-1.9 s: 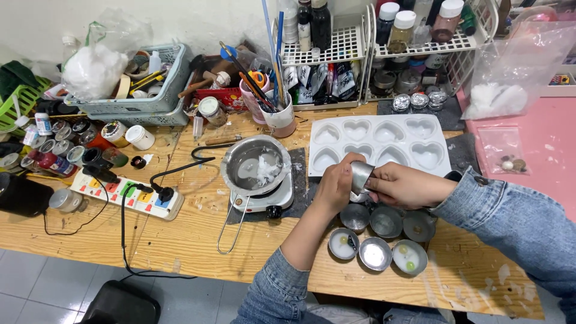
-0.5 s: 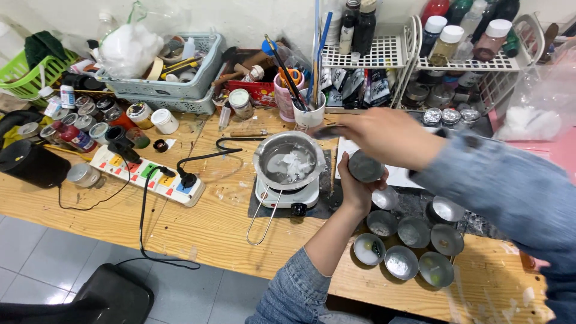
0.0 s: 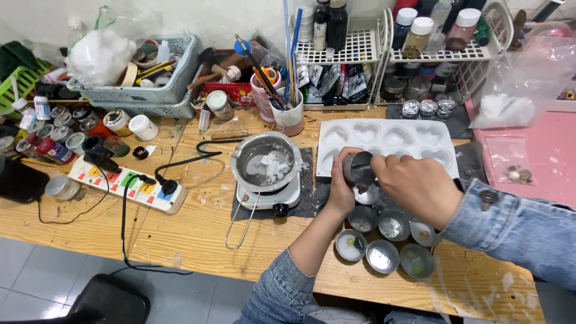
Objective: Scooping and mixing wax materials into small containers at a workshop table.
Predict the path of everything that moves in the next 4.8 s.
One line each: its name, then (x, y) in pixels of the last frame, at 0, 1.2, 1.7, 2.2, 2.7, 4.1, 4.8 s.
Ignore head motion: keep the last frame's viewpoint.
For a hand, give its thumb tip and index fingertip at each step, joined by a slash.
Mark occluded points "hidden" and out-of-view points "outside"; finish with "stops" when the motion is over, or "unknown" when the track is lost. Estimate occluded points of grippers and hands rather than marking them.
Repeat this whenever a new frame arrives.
small metal cup: (359, 168) (366, 177) (371, 187) (373, 179) (368, 173) (356, 172) (364, 178)
metal spoon: (364, 167) (371, 176) (377, 186) (380, 179) (376, 176) (357, 148) (367, 174)
left hand: (334, 156)/(361, 158) (351, 154)/(371, 169) (362, 158)/(378, 178) (359, 159)/(375, 172) (353, 158)/(372, 162) (335, 159)/(365, 163) (351, 158)/(373, 167)
right hand: (390, 173)/(389, 167) (391, 184)/(398, 183) (394, 191)/(396, 190) (384, 187)/(388, 190) (369, 177)/(380, 198) (372, 155)/(368, 138) (396, 172)/(396, 165)

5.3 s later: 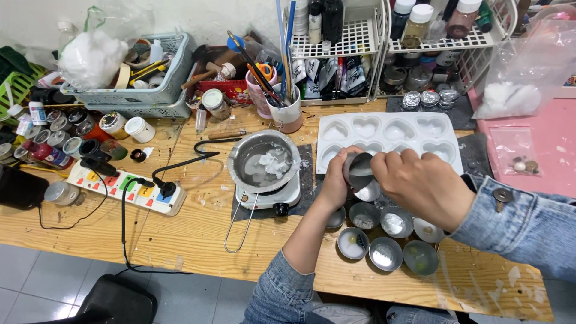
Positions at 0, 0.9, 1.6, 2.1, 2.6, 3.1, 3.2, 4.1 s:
small metal cup: (358, 170) (363, 176) (352, 166) (343, 167) (347, 163) (364, 171) (364, 173) (359, 170)
metal spoon: (363, 171) (368, 177) (359, 165) (276, 137) (326, 136) (368, 164) stops
left hand: (342, 151)/(364, 160) (351, 159)/(369, 169) (332, 157)/(356, 152) (324, 151)/(346, 152) (323, 150)/(356, 159) (346, 154)/(372, 162) (348, 155)/(373, 162) (336, 152)/(363, 156)
right hand: (394, 176)/(388, 164) (387, 183)/(391, 182) (356, 172)/(366, 191) (267, 151)/(279, 137) (339, 144)/(341, 128) (410, 168)/(390, 154) (404, 173)/(386, 157) (395, 170)/(396, 165)

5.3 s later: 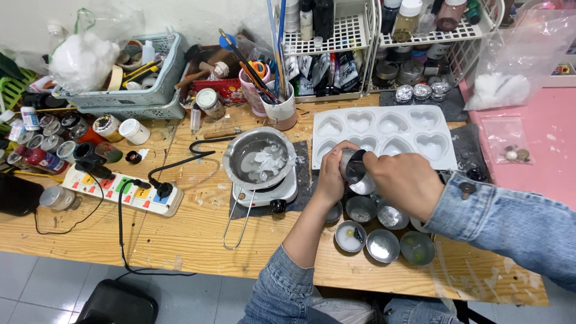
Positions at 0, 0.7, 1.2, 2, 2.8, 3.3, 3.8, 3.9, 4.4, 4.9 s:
small metal cup: (353, 167) (346, 166) (350, 168) (355, 165) (338, 158) (345, 162) (358, 168) (361, 165) (359, 176) (351, 170)
metal spoon: (358, 160) (353, 167) (354, 169) (363, 167) (267, 138) (302, 132) (364, 161) (365, 159) (363, 163) (356, 161)
left hand: (337, 150)/(359, 155) (327, 153)/(352, 151) (332, 151)/(355, 154) (339, 154)/(364, 155) (320, 155)/(336, 152) (321, 145)/(354, 149) (335, 152)/(359, 154) (340, 152)/(360, 152) (344, 157)/(364, 163) (336, 150)/(360, 157)
right hand: (382, 171)/(381, 166) (375, 174)/(380, 175) (371, 176)/(374, 177) (361, 172)/(367, 181) (263, 143)/(273, 138) (318, 135)/(310, 125) (403, 167)/(387, 152) (397, 165)/(386, 152) (387, 173)/(383, 163) (385, 169)/(383, 162)

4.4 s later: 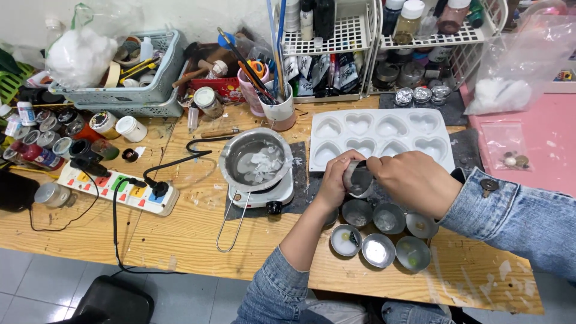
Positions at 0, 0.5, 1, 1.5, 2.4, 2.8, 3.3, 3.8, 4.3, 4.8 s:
small metal cup: (357, 177) (350, 171) (353, 171) (358, 179) (352, 170) (322, 158) (329, 164) (337, 170) (345, 168) (355, 169)
metal spoon: (362, 165) (355, 163) (357, 169) (363, 177) (359, 166) (319, 153) (265, 144) (273, 142) (344, 142) (362, 166)
left hand: (343, 158)/(363, 165) (335, 150)/(359, 158) (340, 150)/(354, 171) (349, 156)/(364, 171) (336, 156)/(359, 158) (305, 159)/(330, 160) (311, 156)/(329, 150) (309, 153)/(334, 143) (322, 151)/(353, 155) (337, 152)/(362, 155)
right hand: (386, 176)/(382, 165) (384, 172)/(382, 165) (396, 176)/(387, 160) (381, 187)/(381, 182) (352, 172)/(364, 191) (321, 153)/(336, 175) (263, 157)/(284, 132) (269, 162)/(308, 140) (368, 148)/(357, 133) (392, 172)/(389, 161)

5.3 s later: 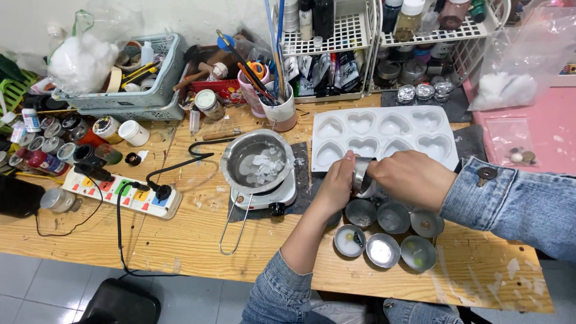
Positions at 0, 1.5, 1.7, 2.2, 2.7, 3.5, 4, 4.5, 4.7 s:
small metal cup: (363, 174) (354, 164) (359, 164) (326, 154) (333, 161) (351, 165) stops
metal spoon: (370, 171) hidden (370, 163) (352, 157) (265, 134) (356, 155) stops
left hand: (347, 152)/(358, 176) (341, 155)/(353, 157) (345, 155)/(357, 153) (305, 157)/(325, 141) (316, 148)/(344, 157) (326, 151)/(356, 153) (334, 151)/(355, 160) (332, 149)/(359, 159) (334, 146)/(359, 158)
right hand: (387, 179)/(385, 175) (372, 173)/(369, 173) (368, 170)/(366, 170) (347, 151)/(358, 173) (261, 151)/(274, 127) (390, 165)/(388, 159) (376, 168)/(377, 163) (380, 166)/(382, 162) (381, 168)/(380, 162)

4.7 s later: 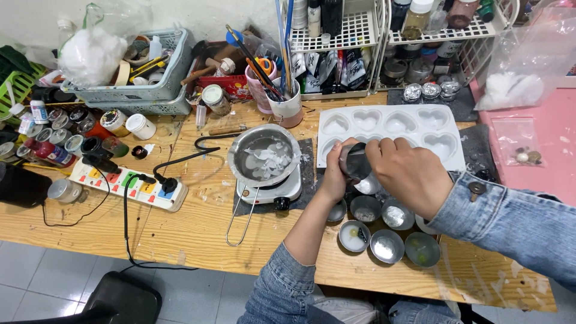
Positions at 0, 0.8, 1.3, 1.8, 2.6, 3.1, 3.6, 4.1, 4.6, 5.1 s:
small metal cup: (354, 161) (359, 155) (360, 165) (353, 161) (343, 169) (341, 167) (355, 170) (362, 177) (364, 172) (358, 165)
metal spoon: (359, 152) (363, 147) (364, 167) (358, 161) (349, 171) (347, 170) (356, 170) (364, 170) (371, 170) (371, 162)
left hand: (337, 141)/(362, 153) (340, 142)/(362, 150) (342, 143)/(367, 155) (337, 144)/(360, 155) (317, 157)/(352, 156) (317, 162)/(350, 157) (341, 147)/(366, 164) (357, 156)/(366, 181) (349, 152)/(354, 163) (340, 143)/(359, 161)
right hand: (385, 163)/(383, 157) (388, 158)/(384, 151) (400, 177)/(383, 156) (378, 174)/(380, 169) (385, 187)/(377, 169) (364, 185)/(369, 178) (370, 180)/(375, 176) (382, 186)/(384, 183) (367, 179)/(375, 183) (377, 169)/(384, 168)

